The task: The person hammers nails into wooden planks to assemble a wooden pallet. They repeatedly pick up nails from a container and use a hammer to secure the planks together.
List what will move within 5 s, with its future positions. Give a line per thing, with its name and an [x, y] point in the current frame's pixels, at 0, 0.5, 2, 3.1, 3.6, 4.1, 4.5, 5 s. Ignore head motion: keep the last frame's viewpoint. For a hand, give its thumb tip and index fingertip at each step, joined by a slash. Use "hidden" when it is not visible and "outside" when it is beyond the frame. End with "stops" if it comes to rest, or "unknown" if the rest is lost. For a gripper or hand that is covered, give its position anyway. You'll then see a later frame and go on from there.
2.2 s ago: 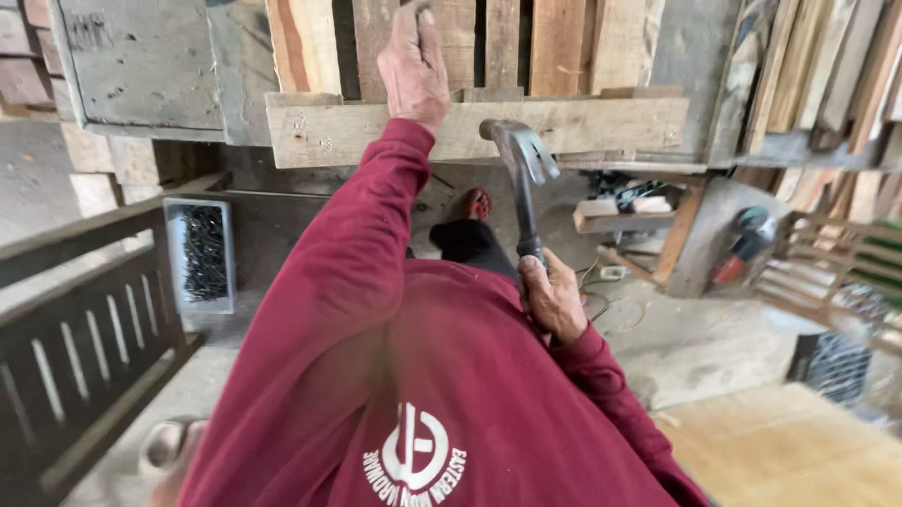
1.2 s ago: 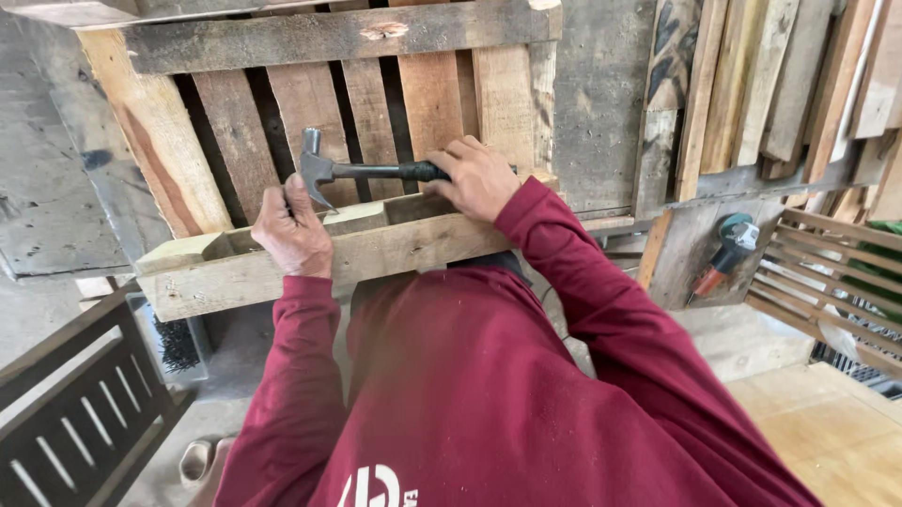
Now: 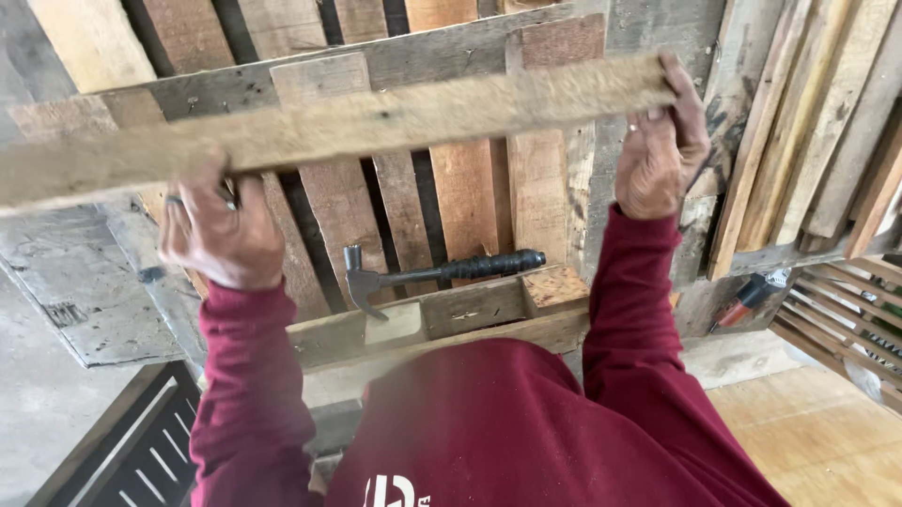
claw hammer with black grip: [434, 272] [434, 272] [498, 263] [648, 165] [762, 189] outside outside [757, 138]
long weathered wooden plank: [331, 130] [326, 119] [346, 112] stops
handful of dark nails: [228, 190] [326, 149] [416, 319] [576, 35] [563, 25] [518, 2] hidden hidden
left hand: [224, 157]/[216, 153] [367, 157]/[310, 77] [410, 312]/[413, 308] [599, 36]/[603, 25] [566, 19]/[593, 1] outside outside outside
right hand: [649, 118]/[663, 90] [622, 81]/[622, 57] [551, 291]/[555, 274] [641, 219]/[632, 212] [688, 261]/[673, 240] outside [898, 261]/[857, 238] [699, 245]/[685, 234]

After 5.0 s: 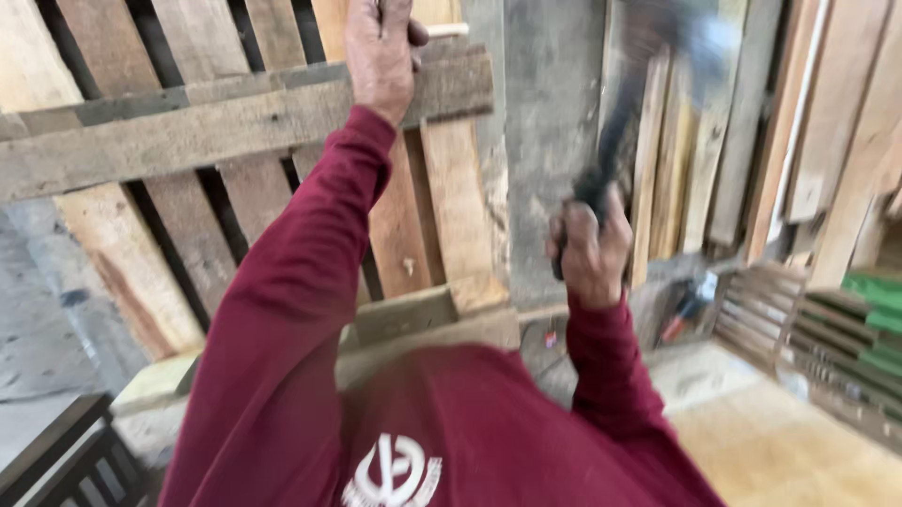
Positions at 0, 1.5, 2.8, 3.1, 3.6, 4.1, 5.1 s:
claw hammer with black grip: [615, 134] [542, 179] [623, 137] [572, 204] [520, 169] [511, 164] [235, 215]
handful of dark nails: hidden [432, 80] hidden hidden hidden [384, 132] [36, 180]
left hand: outside/[406, 7] [449, 82]/[451, 71] [364, 16]/[367, 21] [367, 7]/[373, 25] [285, 160]/[289, 167] [407, 129]/[411, 123] [33, 163]/[22, 157]
right hand: [574, 227]/[566, 221] [527, 242]/[516, 230] [614, 226]/[592, 208] [549, 227]/[536, 221] [522, 211]/[515, 222] [521, 216]/[515, 216] [262, 263]/[279, 255]

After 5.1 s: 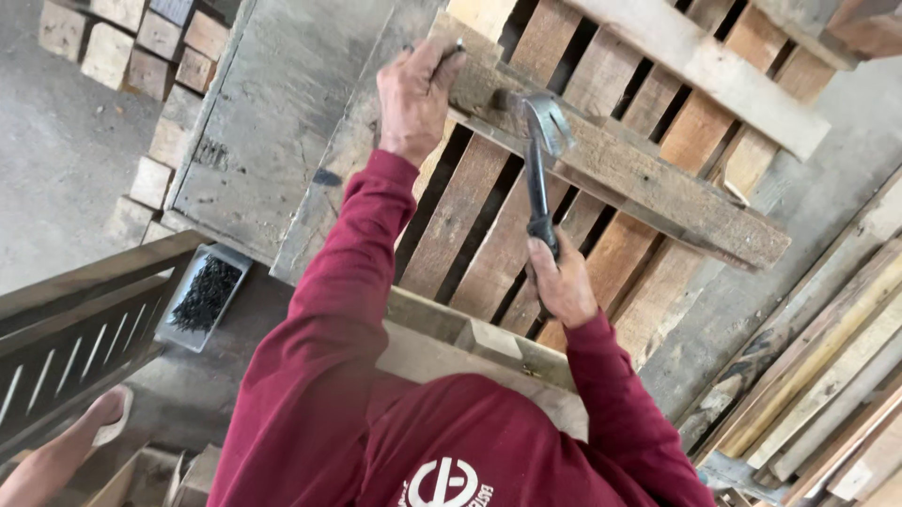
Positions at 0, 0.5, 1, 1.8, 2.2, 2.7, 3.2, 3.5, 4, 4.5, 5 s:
claw hammer with black grip: [537, 190] [535, 172] [558, 160] [549, 177] [563, 165] [806, 224] [852, 241] [566, 124] [533, 140] [543, 183] [530, 187]
handful of dark nails: [445, 59] [445, 59] [431, 49] hidden hidden hidden hidden hidden hidden [378, 101] [380, 86]
left hand: [461, 49]/[457, 38] [459, 55]/[460, 44] [454, 36]/[452, 29] outside/[444, 14] [447, 7]/[443, 11] outside/[436, 6] [431, 2]/[416, 13] [410, 7]/outside outside/[404, 8] [354, 76]/[366, 52] [368, 66]/[387, 66]
right hand: [533, 241]/[531, 240] [529, 230]/[528, 233] [538, 224]/[534, 226] [597, 222]/[634, 191] [608, 211]/[643, 192] [659, 256]/[641, 209] [796, 272]/[776, 196] [593, 184]/[571, 188] [529, 208]/[538, 213] [523, 240]/[523, 235] [512, 240]/[515, 237]

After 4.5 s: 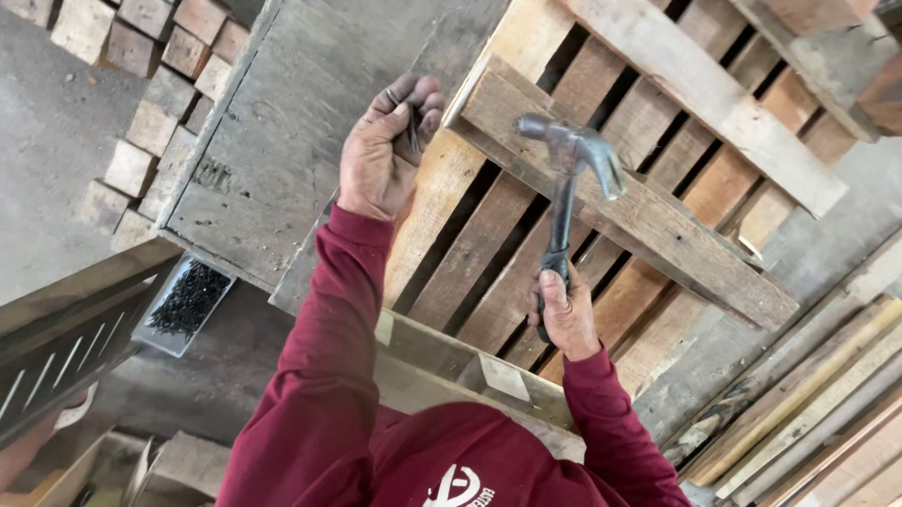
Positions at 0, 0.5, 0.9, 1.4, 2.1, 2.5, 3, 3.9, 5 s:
claw hammer with black grip: [562, 218] [550, 222] [543, 220] [538, 207] [869, 323] [629, 171] [583, 161] [641, 282] [822, 386]
handful of dark nails: [413, 127] [428, 118] [446, 106] [448, 100] [389, 127] hidden hidden [613, 185] [636, 149]
left hand: [394, 101]/[406, 78] [419, 98]/[436, 99] [456, 94]/[464, 77] [472, 99]/[466, 88] [397, 117]/[393, 103] [391, 105]/[382, 87] [403, 108]/[396, 86] [633, 193]/[635, 183] [658, 146]/[664, 142]
right hand: [542, 273]/[537, 266] [532, 272]/[531, 267] [530, 273]/[526, 267] [531, 263]/[525, 259] [694, 293]/[672, 258] [600, 240]/[595, 229] [588, 236]/[577, 222] [621, 320]/[608, 316] [761, 417]/[754, 386]

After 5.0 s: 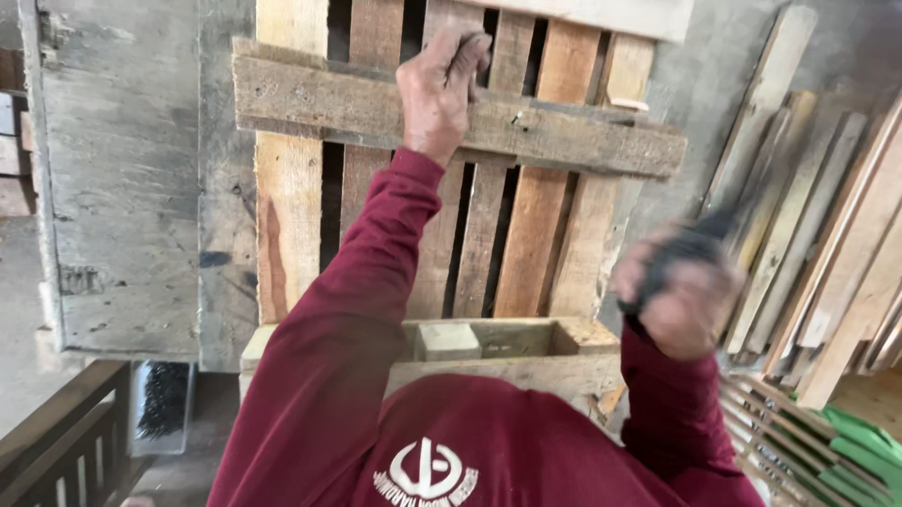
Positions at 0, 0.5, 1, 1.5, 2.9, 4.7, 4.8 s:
claw hammer with black grip: [726, 218] [771, 217] [749, 223] [571, 190] [559, 193] [556, 366] [581, 333]
handful of dark nails: [462, 59] [437, 27] [437, 23] [450, 91] hidden hidden hidden
left hand: [481, 45]/[485, 36] [445, 36]/[446, 14] [448, 31]/[448, 30] [467, 96]/[464, 89] [415, 41]/[416, 41] [471, 190]/[465, 182] [523, 285]/[522, 276]
right hand: [680, 278]/[662, 249] [742, 285]/[709, 262] [731, 275]/[700, 280] [554, 271]/[548, 267] [569, 255]/[566, 259] [552, 416]/[553, 418] [578, 390]/[582, 387]

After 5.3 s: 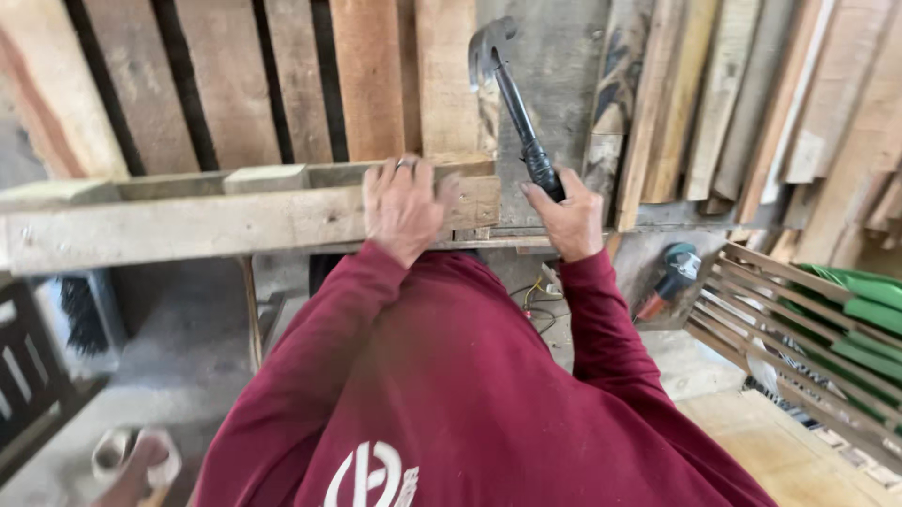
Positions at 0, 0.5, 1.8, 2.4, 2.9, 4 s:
claw hammer with black grip: [520, 120] [351, 82] [121, 149] [148, 113] [300, 75] hidden
long weathered wooden plank: hidden hidden [265, 37] [276, 9] [284, 54] [117, 73]
wooden pallet: [261, 113] [291, 114] [276, 84] [275, 85] [281, 106] [280, 82]
left hand: [456, 177]/[426, 169] [478, 178]/[450, 187] outside [192, 126]/[172, 140] [333, 126]/[293, 112] unknown
right hand: [526, 180]/[544, 167] [414, 129]/[420, 96] [133, 249]/[132, 235] [294, 56]/[342, 10] [388, 112]/[357, 127] [232, 56]/[241, 37]

